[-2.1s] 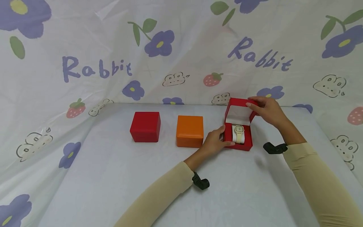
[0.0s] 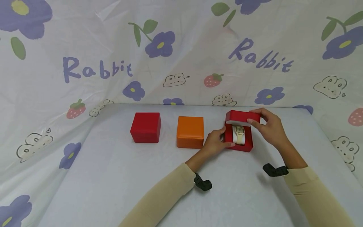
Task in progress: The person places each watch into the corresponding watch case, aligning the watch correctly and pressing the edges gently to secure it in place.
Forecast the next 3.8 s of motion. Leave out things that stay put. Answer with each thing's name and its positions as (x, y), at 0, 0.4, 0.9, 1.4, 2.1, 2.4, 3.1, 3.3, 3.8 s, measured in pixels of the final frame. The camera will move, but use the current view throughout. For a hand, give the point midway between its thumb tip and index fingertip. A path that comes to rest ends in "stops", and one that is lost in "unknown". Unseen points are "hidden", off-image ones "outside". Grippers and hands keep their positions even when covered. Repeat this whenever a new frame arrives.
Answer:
right hand: (246, 115) (245, 119) (245, 124) (245, 129) (243, 134) stops

